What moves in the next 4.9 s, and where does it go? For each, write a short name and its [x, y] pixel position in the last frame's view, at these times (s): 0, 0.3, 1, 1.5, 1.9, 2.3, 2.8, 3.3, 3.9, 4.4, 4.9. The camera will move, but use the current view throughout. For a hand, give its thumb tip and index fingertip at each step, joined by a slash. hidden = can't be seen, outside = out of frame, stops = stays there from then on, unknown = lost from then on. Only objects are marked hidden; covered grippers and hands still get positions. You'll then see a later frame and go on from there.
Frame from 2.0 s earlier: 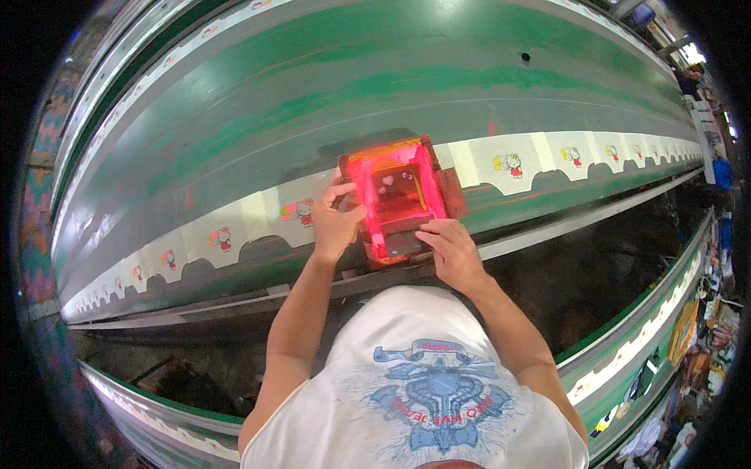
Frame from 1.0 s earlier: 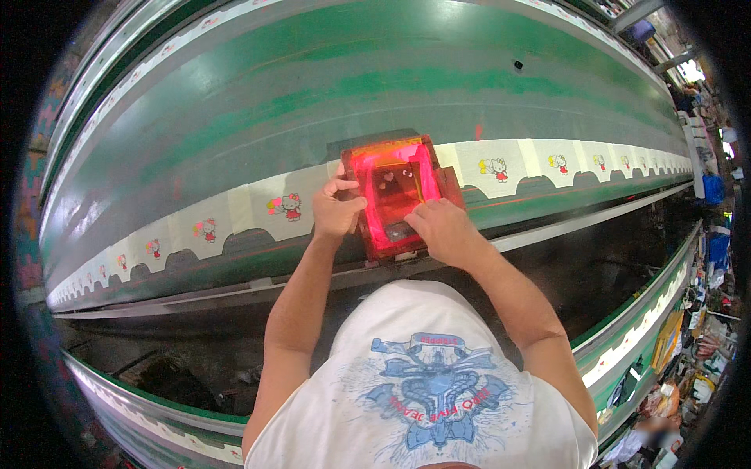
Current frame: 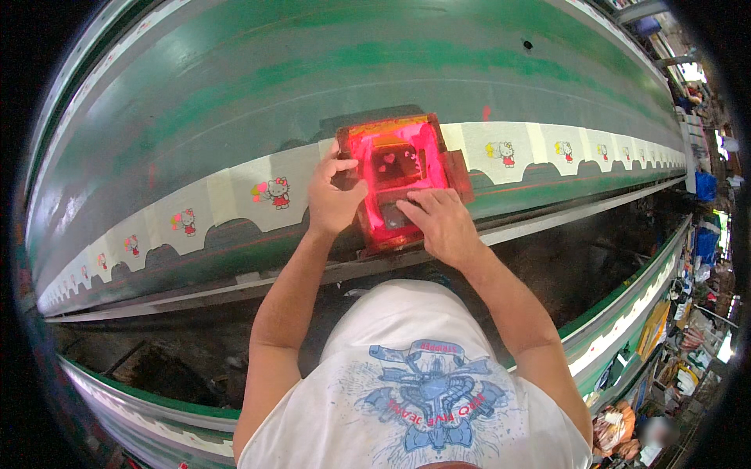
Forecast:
red screen printing frame: [395, 182] [396, 181] [488, 164] [495, 163] [487, 166] [489, 167] [487, 167] [496, 162] [553, 158] [561, 160] [545, 159]
small dark squeegee: [401, 212] [401, 222] [498, 205] [508, 198] [506, 197] [496, 145] [498, 177] [508, 200] [566, 193] [572, 190] [559, 158]
left hand: [357, 180]/[352, 162] [358, 182]/[352, 166] [446, 165]/[445, 147] [454, 167]/[450, 153] [456, 167]/[452, 156] [460, 163]/[455, 154] [460, 162]/[454, 153] [457, 160]/[451, 148] [521, 155]/[520, 143] [533, 156]/[530, 145] [527, 155]/[523, 147]
right hand: [421, 225]/[402, 202] [424, 232]/[408, 212] [517, 215]/[514, 202] [527, 210]/[522, 195] [516, 207]/[508, 192] [512, 145]/[499, 134] [510, 188]/[498, 168] [521, 210]/[516, 195] [575, 201]/[576, 192] [581, 197]/[579, 187] [572, 162]/[564, 152]

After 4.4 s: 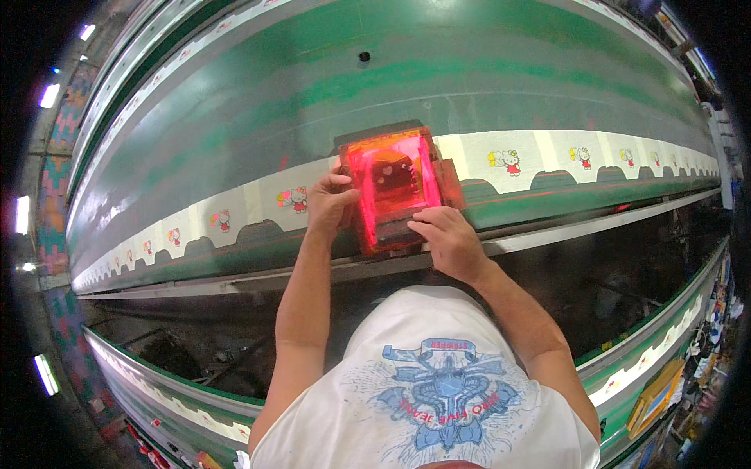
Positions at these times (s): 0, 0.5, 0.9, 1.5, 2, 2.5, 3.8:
red screen printing frame: [392, 190] [399, 190] [401, 189] [396, 186] [488, 173] [500, 173] [495, 175]
small dark squeegee: [398, 230] [400, 187] [396, 186] [401, 226] [498, 212] [509, 210] [497, 157]
left hand: [360, 191]/[348, 179] [366, 189]/[361, 181] [367, 188]/[363, 181] [361, 190]/[354, 179] [452, 175]/[447, 161] [462, 177]/[456, 166] [465, 170]/[457, 162]
right hand: [426, 236]/[412, 223] [425, 188]/[407, 177] [417, 194]/[397, 178] [425, 236]/[410, 218] [521, 222]/[513, 210] [532, 217]/[526, 205] [517, 161]/[498, 147]

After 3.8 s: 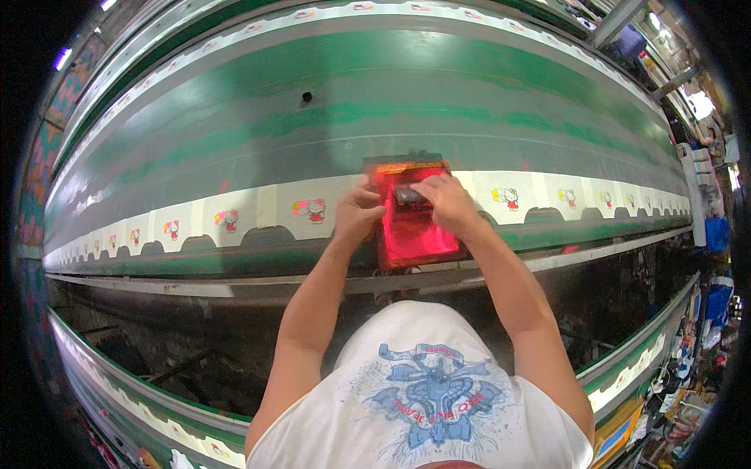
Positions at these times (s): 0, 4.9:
red screen printing frame: [413, 215] [457, 222]
small dark squeegee: [414, 197] [456, 260]
right hand: [435, 201]/[416, 187] [720, 267]/[724, 270]

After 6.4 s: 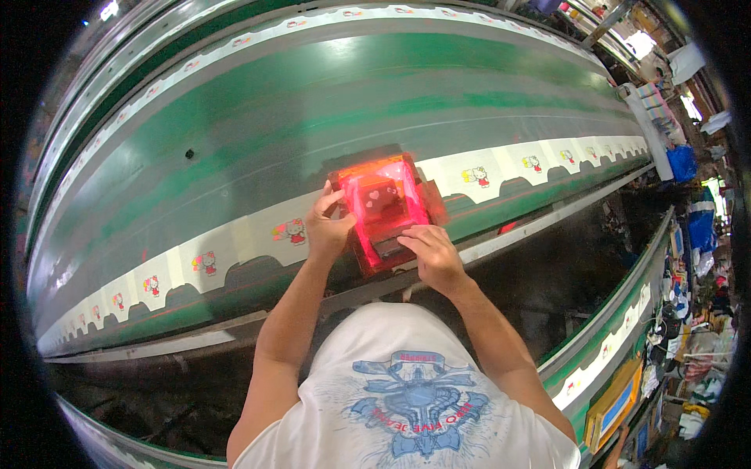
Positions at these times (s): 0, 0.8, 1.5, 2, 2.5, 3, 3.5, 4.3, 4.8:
red screen printing frame: [381, 212] [390, 210] [386, 210] [390, 213] [385, 207] [385, 207] [433, 195] [468, 186] [455, 189]
small dark squeegee: [392, 246] [405, 238] [404, 242] [387, 188] [400, 236] [405, 243] [463, 227] [515, 208] [504, 207]
left hand: [352, 214]/[341, 191] [359, 212]/[352, 203] [357, 213]/[349, 210] [359, 209]/[350, 208] [356, 205]/[349, 205] [353, 213]/[347, 209] [397, 198]/[392, 190] [424, 189]/[416, 178] [430, 188]/[421, 178]
right hand: [415, 250]/[401, 238] [430, 236]/[415, 228] [420, 241]/[403, 233] [400, 188]/[381, 180] [402, 238]/[390, 226] [414, 247]/[398, 240] [465, 231]/[457, 221] [503, 212]/[497, 206] [493, 210]/[482, 203]

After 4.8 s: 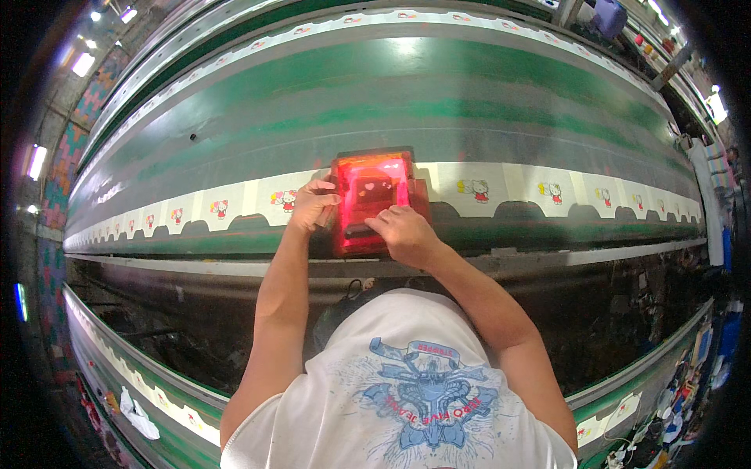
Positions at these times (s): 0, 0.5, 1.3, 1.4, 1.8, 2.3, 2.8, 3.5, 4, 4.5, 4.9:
red screen printing frame: [373, 203] [382, 205] [381, 210] [377, 207] [393, 200] [471, 200] [470, 202] [467, 204] [467, 206] [478, 198] [540, 198]
small dark squeegee: [367, 229] [376, 178] [373, 239] [373, 240] [392, 233] [473, 232] [473, 230] [468, 172] [473, 230] [480, 231] [545, 233]
left hand: [340, 197]/[332, 185] [347, 199]/[338, 188] [351, 203]/[345, 197] [350, 203]/[344, 195] [363, 197]/[356, 185] [434, 196]/[427, 183] [428, 198]/[420, 184] [436, 197]/[428, 187] [438, 199]/[430, 189] [445, 194]/[439, 183] [507, 195]/[503, 186]
right hand: [388, 233]/[373, 222] [393, 185]/[379, 171] [389, 245]/[374, 231] [390, 248]/[375, 234] [417, 244]/[406, 229] [496, 241]/[487, 228] [494, 241]/[485, 227] [485, 180]/[469, 167] [489, 238]/[473, 225] [501, 244]/[494, 230] [559, 241]/[556, 228]

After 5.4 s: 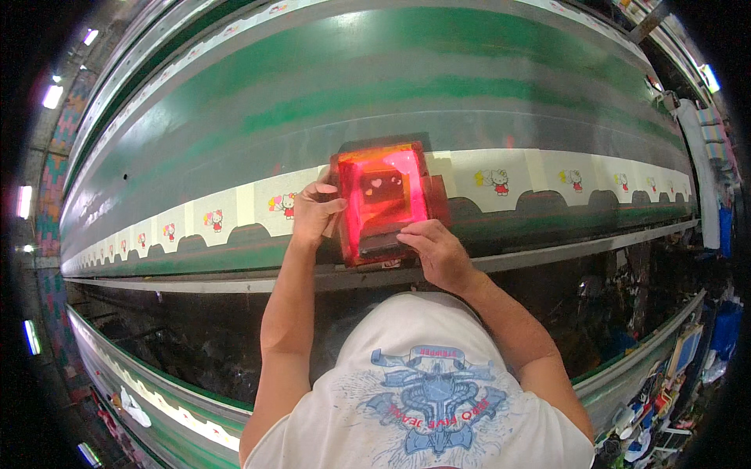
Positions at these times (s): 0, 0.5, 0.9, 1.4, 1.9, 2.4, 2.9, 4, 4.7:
red screen printing frame: [383, 204] [387, 205] [389, 206] [388, 203] [406, 198] [487, 193] [488, 193] [488, 195] [539, 190]
small dark squeegee: [381, 242] [390, 238] [383, 169] [385, 242] [409, 241] [493, 234] [493, 236] [493, 231] [546, 227]
left hand: [345, 203]/[335, 189] [352, 202]/[341, 191] [355, 201]/[344, 190] [355, 201]/[344, 190] [368, 196]/[359, 185] [446, 192]/[439, 180] [448, 194]/[439, 181] [457, 190]/[449, 180] [504, 184]/[499, 176]
right hand: [417, 248]/[403, 237] [413, 239]/[398, 227] [404, 176]/[384, 161] [404, 249]/[384, 236] [437, 252]/[427, 237] [517, 243]/[510, 231] [511, 244]/[501, 229] [512, 238]/[494, 225] [561, 236]/[557, 224]

